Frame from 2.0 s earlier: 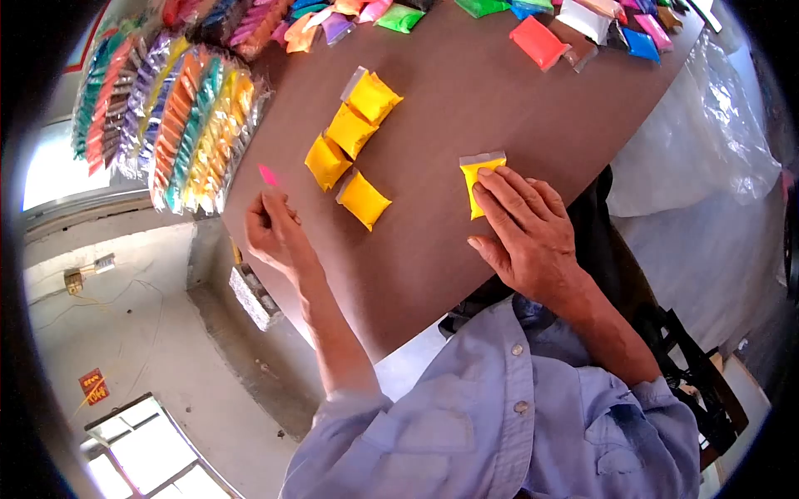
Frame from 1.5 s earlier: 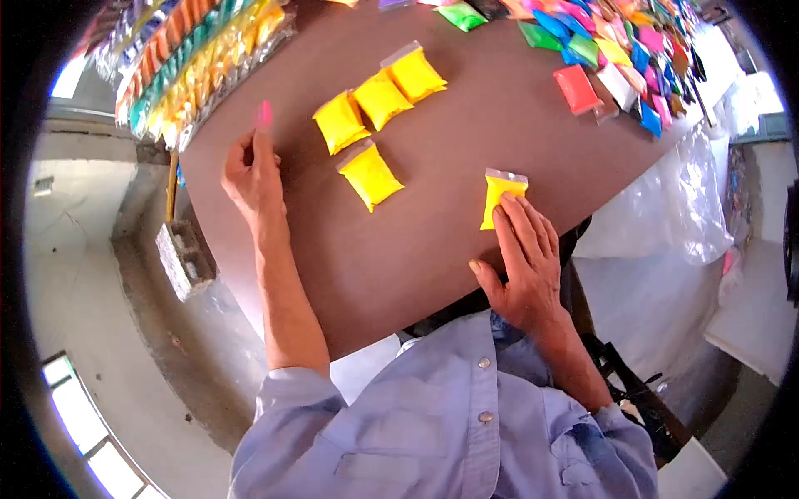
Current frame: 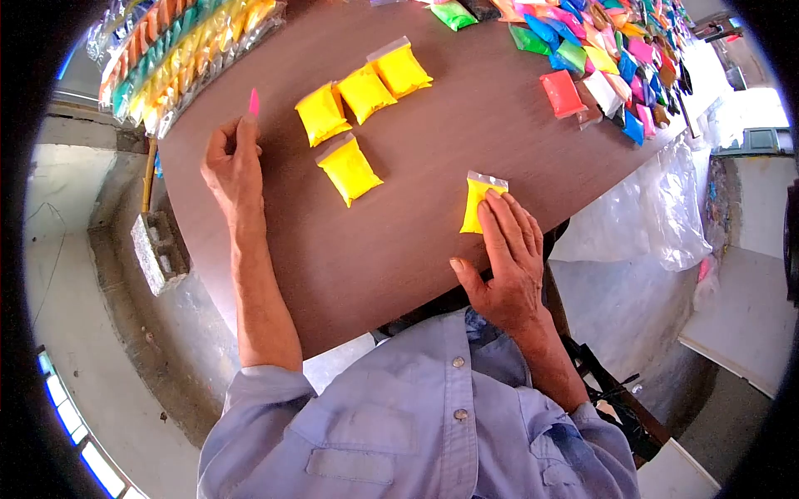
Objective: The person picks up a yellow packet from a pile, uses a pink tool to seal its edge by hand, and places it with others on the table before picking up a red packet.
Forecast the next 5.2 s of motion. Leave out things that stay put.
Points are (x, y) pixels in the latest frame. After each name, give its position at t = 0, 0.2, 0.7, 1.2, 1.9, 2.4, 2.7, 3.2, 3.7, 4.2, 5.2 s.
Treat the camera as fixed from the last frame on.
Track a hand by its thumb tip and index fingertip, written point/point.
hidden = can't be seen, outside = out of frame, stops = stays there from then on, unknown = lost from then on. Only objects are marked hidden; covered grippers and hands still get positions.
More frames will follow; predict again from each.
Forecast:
right hand: (460, 258)/(482, 208) (464, 253)/(486, 203) (467, 254)/(490, 207) (468, 241)/(485, 199) (471, 236)/(488, 194) (468, 247)/(483, 205) (474, 235)/(485, 198) (468, 239)/(477, 202) (467, 248)/(480, 207) (481, 239)/(491, 202) (484, 235)/(491, 209)

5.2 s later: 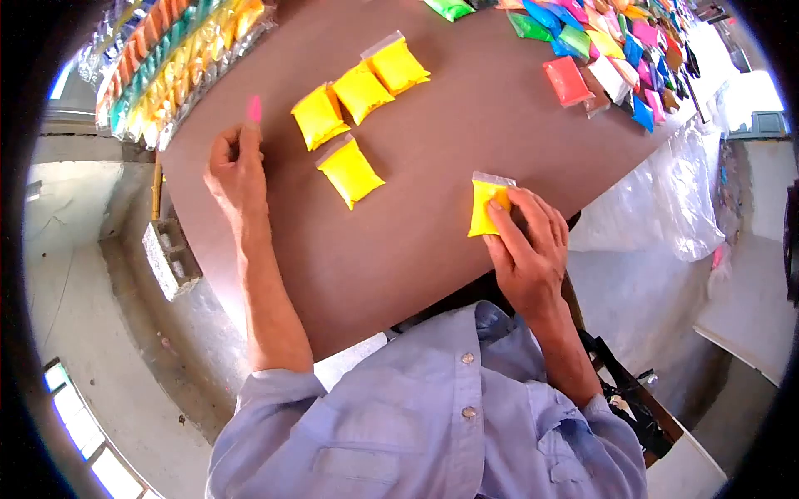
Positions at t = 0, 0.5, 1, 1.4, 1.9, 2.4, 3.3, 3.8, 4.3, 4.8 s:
yellow clay packet: (489, 206) (427, 192) (348, 173) (345, 172) (344, 171) (341, 170) (346, 175) stops
right hand: (491, 233)/(497, 206) (438, 218)/(435, 195) (371, 199)/(352, 176) (367, 198)/(350, 174) (365, 200)/(348, 173) (364, 208)/(351, 181) (440, 220)/(440, 198) (451, 214)/(447, 189) (510, 81)/(508, 52) outside

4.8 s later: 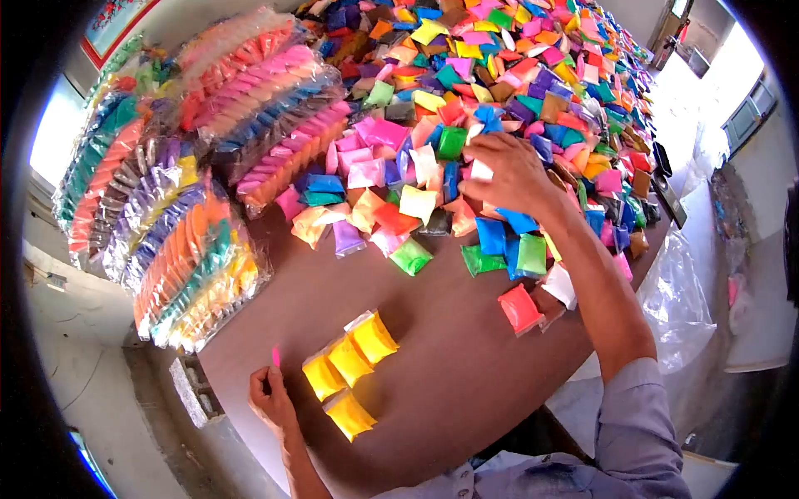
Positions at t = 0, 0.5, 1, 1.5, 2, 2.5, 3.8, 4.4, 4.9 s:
yellow clay packet: hidden hidden hidden hidden hidden hidden hidden (507, 374) (482, 393)
pale peach clay packet: (482, 170) (528, 162) (537, 225) (531, 223) (508, 218) stops
right hand: (472, 183)/(470, 152) (518, 160)/(522, 153) (526, 232)/(530, 206) (537, 241)/(544, 203) (552, 178)/(550, 162) (602, 157)/(607, 163) (622, 211)/(624, 206) (525, 346)/(517, 343) (502, 387)/(493, 373)

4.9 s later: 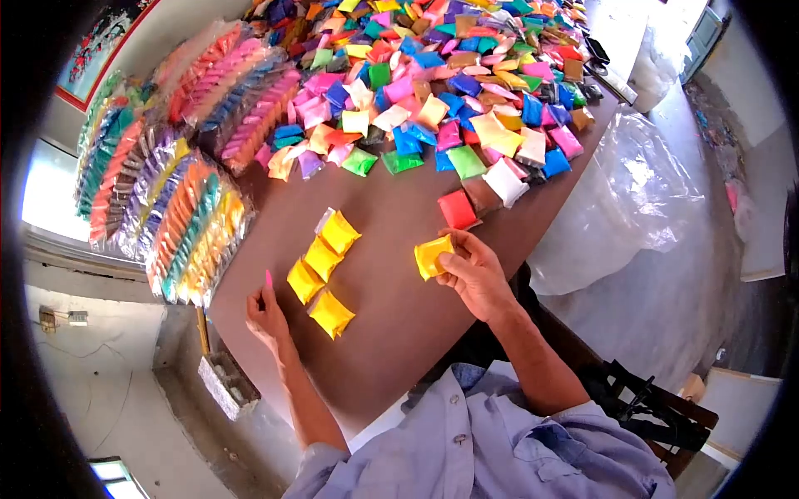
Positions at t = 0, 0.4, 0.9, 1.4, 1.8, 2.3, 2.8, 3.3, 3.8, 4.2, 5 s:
yellow clay packet: (331, 313) (331, 313) (331, 313) (331, 313) (331, 313) (351, 300) (356, 300) (328, 314) (317, 320) stops
pink plastic tool: (268, 284) (270, 284) (272, 287) (276, 295) (277, 310) stops
yellow clay packet: (434, 256) (436, 269) (435, 256) (435, 266) (425, 276) (418, 286) (417, 289) (416, 290) (416, 290) (415, 291) (423, 276)
left hand: (265, 289)/(264, 293) (264, 287)/(264, 290) (267, 290)/(266, 295) (271, 298)/(269, 298) (330, 316)/(323, 311) (401, 298)/(391, 287) (360, 319)/(348, 296) (318, 329)/(324, 314) (298, 339)/(305, 322) (287, 346)/(279, 330) (415, 272)/(414, 266)
right hand: (450, 244)/(442, 236) (442, 266)/(442, 250) (454, 248)/(446, 241) (453, 257)/(447, 248) (439, 264)/(432, 257) (428, 277)/(424, 264) (428, 280)/(424, 267) (427, 280)/(422, 267) (427, 281)/(423, 268) (425, 283)/(423, 270) (433, 272)/(432, 257)

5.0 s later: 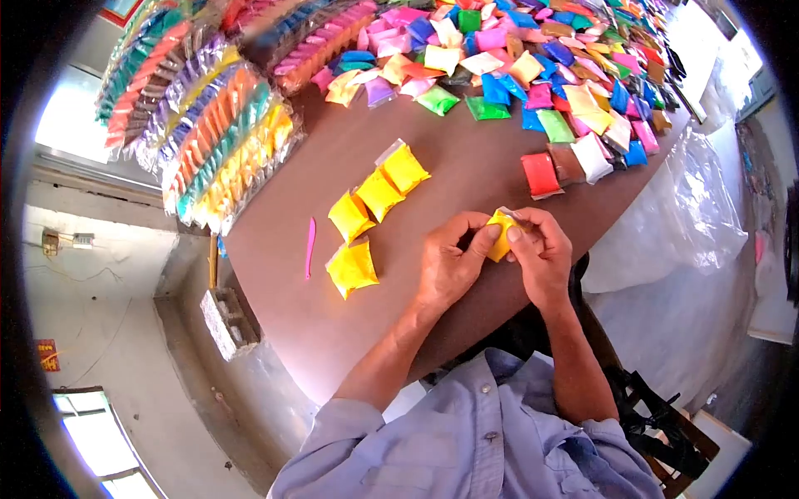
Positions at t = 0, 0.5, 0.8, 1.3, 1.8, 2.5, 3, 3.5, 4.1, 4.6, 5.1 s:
left hand: (494, 228)/(492, 221) (484, 222)/(483, 222) (493, 225)/(497, 223) (495, 234)/(495, 232) (500, 237)/(501, 234) (499, 233)/(498, 230) (503, 239)/(501, 233) (499, 240)/(496, 232) (496, 240)/(492, 232) stops
right hand: (512, 232)/(513, 215) (502, 234)/(505, 218) (504, 239)/(505, 233) (508, 235)/(508, 233) (512, 234)/(513, 233) (521, 228)/(517, 228) (518, 229)/(512, 224) (524, 227)/(517, 221) (528, 223)/(521, 214) (517, 231)/(512, 221) (515, 230)/(510, 224)

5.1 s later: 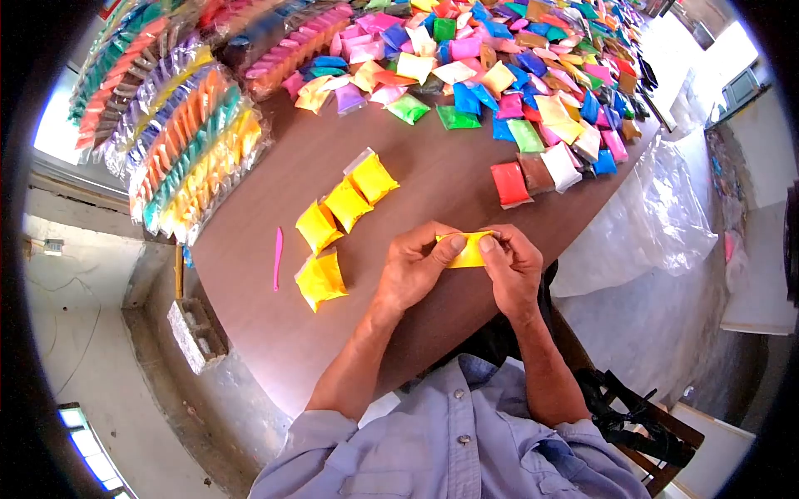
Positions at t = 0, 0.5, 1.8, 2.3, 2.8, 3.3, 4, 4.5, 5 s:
right hand: (486, 240)/(481, 234) (478, 244)/(475, 239) (482, 242)/(479, 230) (487, 240)/(482, 234) (488, 238)/(482, 235) (486, 241)/(480, 237) (490, 239)/(485, 235) (496, 234)/(485, 233) (501, 230)/(490, 229)

